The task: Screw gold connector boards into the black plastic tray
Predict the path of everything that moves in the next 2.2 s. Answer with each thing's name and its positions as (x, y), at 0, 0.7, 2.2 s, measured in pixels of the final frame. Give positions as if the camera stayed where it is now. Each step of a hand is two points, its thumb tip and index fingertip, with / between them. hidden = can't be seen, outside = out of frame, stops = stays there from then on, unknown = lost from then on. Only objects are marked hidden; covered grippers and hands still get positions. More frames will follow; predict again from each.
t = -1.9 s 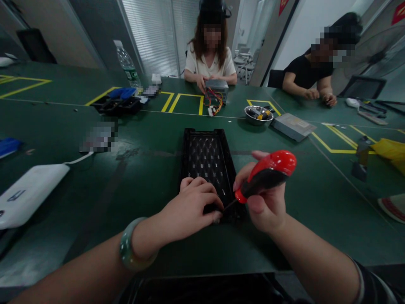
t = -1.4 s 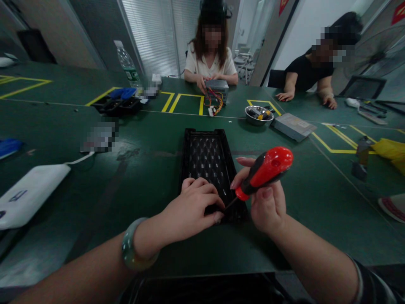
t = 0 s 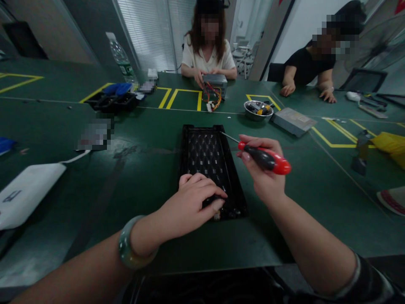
red and black screwdriver: (259, 156) (219, 171) (215, 170)
left hand: (222, 202)/(226, 200) (192, 157)/(201, 157) (181, 149)/(185, 145)
right hand: (244, 157)/(253, 145) (225, 184)/(209, 167) (271, 159)/(270, 143)

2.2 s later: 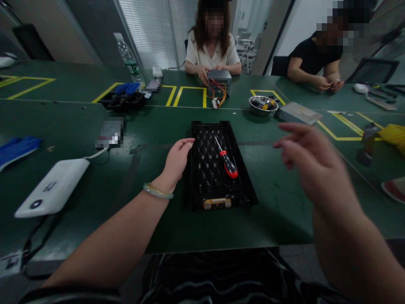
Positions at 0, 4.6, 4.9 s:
right hand: (279, 148)/(277, 135) (350, 175)/(359, 168) (352, 173)/(353, 178)

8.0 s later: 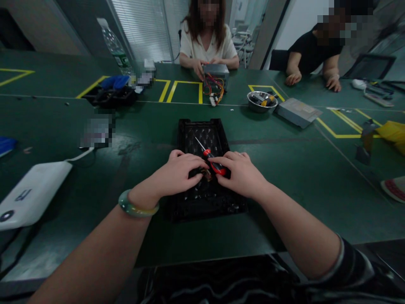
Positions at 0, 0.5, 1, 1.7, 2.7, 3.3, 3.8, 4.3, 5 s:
red and black screwdriver: (212, 160) (243, 144) (240, 148) (237, 152) stops
gold connector board: (206, 174) (208, 177) (209, 177) (212, 210) (212, 210) (212, 211) (213, 210) (213, 210) (215, 212)
left hand: (202, 174)/(208, 170) (206, 178)/(207, 175) (204, 174)/(202, 177) (203, 206)/(199, 212) (205, 206)/(202, 210) (208, 206)/(205, 211) (206, 206)/(205, 211) (208, 206)/(207, 210) (211, 208)/(209, 211)
right hand: (218, 174)/(210, 159) (253, 137)/(244, 137) (262, 136)/(243, 140) (252, 138)/(237, 144) stops

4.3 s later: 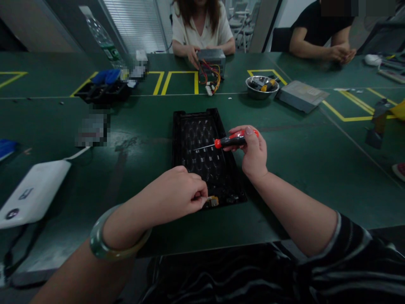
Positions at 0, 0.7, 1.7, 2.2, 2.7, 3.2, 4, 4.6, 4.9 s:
red and black screwdriver: (229, 142) (229, 141) (229, 141) (230, 141) (229, 142) (238, 137) (264, 151) (255, 150) (252, 150)
left hand: (206, 198)/(204, 201) (208, 200)/(207, 202) (208, 194)/(208, 199) (207, 202)/(208, 203) (208, 201)/(208, 205) (207, 176)/(205, 177) (203, 159)/(201, 161) (209, 201)/(215, 183) (203, 193)/(211, 184)
right hand: (248, 126)/(232, 133) (248, 126)/(232, 133) (248, 125)/(233, 134) (249, 125)/(233, 133) (247, 126)/(232, 133) (272, 120)/(243, 130) (324, 102)/(266, 142) (298, 111)/(259, 138) (291, 115)/(258, 138)

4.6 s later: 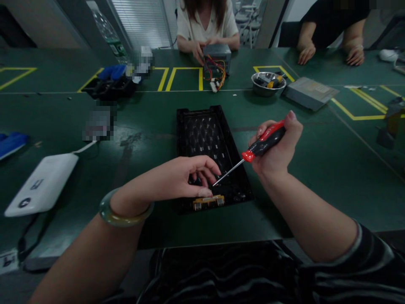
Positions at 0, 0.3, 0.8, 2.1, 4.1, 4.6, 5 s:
red and black screwdriver: (259, 147) (256, 147) (252, 150) (242, 170) (198, 163) (202, 153) (197, 160)
left hand: (212, 196)/(218, 179) (206, 188)/(214, 181) (195, 195)/(202, 195) (193, 191)/(200, 192) unknown
right hand: (307, 107)/(265, 135) (299, 111)/(263, 135) (295, 115)/(251, 140) (284, 142)/(239, 163) (185, 190)/(173, 147) (192, 178)/(181, 140) (192, 180)/(178, 151)

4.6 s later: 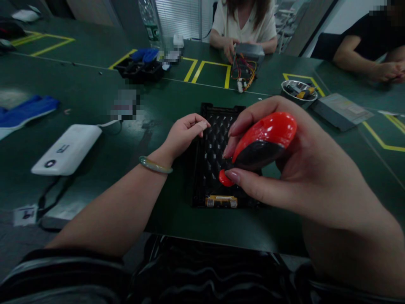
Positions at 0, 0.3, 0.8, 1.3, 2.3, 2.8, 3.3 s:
black plastic tray: (224, 155) (224, 154) (224, 155) (224, 155) (241, 160) stops
red and black screwdriver: (251, 152) (243, 158) (251, 152) (250, 149) (281, 136) (261, 145) (262, 144)
left hand: (207, 123)/(208, 127) (208, 123)/(207, 128) (209, 126)/(209, 129) (210, 127)/(209, 130) (209, 190)/(209, 189) unknown
right hand: (231, 175)/(232, 134) (230, 177)/(227, 145) (230, 174)/(238, 138) (228, 171)/(237, 136) (251, 164)/(279, 126) (237, 166)/(253, 137) (236, 162)/(255, 139)

